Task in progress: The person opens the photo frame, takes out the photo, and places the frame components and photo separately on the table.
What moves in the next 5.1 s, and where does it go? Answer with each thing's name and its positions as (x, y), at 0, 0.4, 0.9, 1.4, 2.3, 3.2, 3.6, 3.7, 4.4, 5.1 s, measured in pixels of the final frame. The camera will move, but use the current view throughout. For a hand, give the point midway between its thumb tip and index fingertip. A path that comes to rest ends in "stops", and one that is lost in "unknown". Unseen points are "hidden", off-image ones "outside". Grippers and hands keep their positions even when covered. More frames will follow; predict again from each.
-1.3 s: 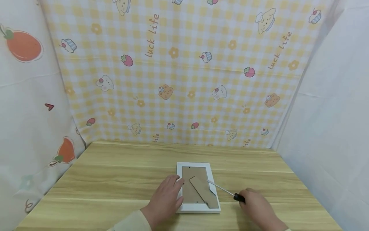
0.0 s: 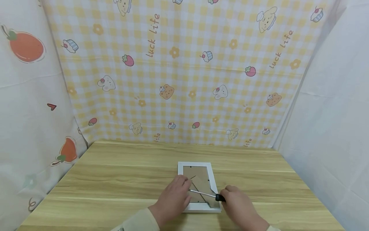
black-handled screwdriver: (213, 196) (209, 197) (206, 197) (204, 198) (201, 195) (200, 192) (203, 190) (204, 190) (211, 189) (215, 187)
left hand: (188, 190) (191, 195) (192, 200) (190, 201) (190, 198) (188, 196) (186, 193) (185, 191) (177, 183) (174, 183)
right hand: (221, 203) (215, 202) (211, 202) (208, 203) (201, 201) (201, 199) (204, 196) (206, 195) (214, 194) (217, 193)

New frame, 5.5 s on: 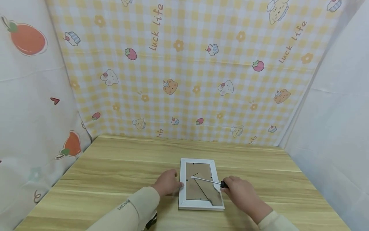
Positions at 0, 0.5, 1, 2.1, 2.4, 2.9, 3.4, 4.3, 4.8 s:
black-handled screwdriver: (219, 184) (217, 181) (216, 182) (212, 182) (212, 181) (210, 178) (209, 177) (190, 174) hidden
right hand: (222, 189) (221, 188) (219, 189) (214, 189) (214, 188) (215, 184) (214, 181) (197, 169) unknown

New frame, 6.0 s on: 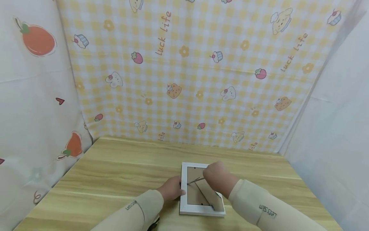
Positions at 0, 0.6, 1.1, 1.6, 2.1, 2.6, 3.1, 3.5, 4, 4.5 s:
black-handled screwdriver: (202, 178) (217, 185) (219, 186) (216, 188) (215, 186) (214, 185) (214, 185) (215, 185) (221, 190) (225, 195)
left hand: (182, 191) (182, 190) (182, 190) (182, 191) (184, 192) (183, 197) (184, 199) (185, 196) (174, 188) (170, 175)
right hand: (212, 183) (219, 194) (221, 194) (218, 195) (217, 193) (216, 191) (216, 191) (217, 191) (223, 197) (226, 204)

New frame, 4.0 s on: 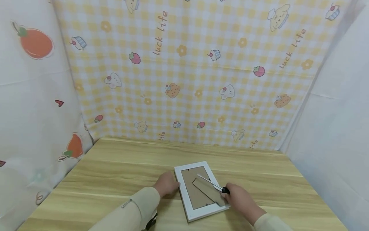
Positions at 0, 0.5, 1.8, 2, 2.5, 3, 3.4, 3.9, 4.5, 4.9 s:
black-handled screwdriver: (221, 189) (224, 194) (224, 194) (224, 193) (224, 191) (225, 188) (224, 187) (224, 185) (225, 184) (228, 187)
left hand: (174, 187) (170, 174) unknown

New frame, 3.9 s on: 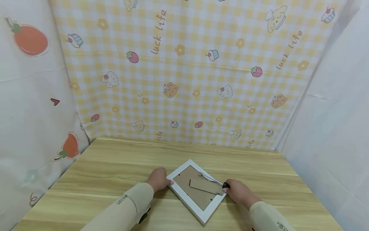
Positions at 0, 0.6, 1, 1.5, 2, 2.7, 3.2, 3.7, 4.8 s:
black-handled screwdriver: (222, 185) (222, 184) (226, 186) (222, 195) (219, 195) (219, 192) (219, 190) (219, 186) (217, 183)
left hand: (166, 183) (166, 185) (165, 174) (168, 174) (169, 175) (170, 177) (167, 182) unknown
right hand: (223, 191) (223, 190) (227, 193) (223, 203) (221, 203) (221, 199) (221, 197) (221, 193) (220, 189)

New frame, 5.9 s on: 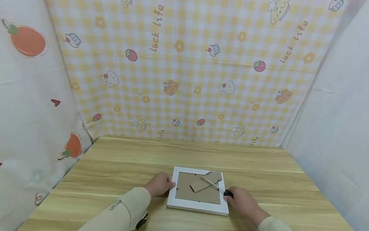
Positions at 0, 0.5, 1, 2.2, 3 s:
black-handled screwdriver: (224, 191) (221, 192) (221, 193) (212, 193) (203, 193)
left hand: (169, 188) (169, 190) (168, 193) (166, 198) (166, 199)
right hand: (225, 200) (223, 200) (223, 201) (216, 201) (207, 201)

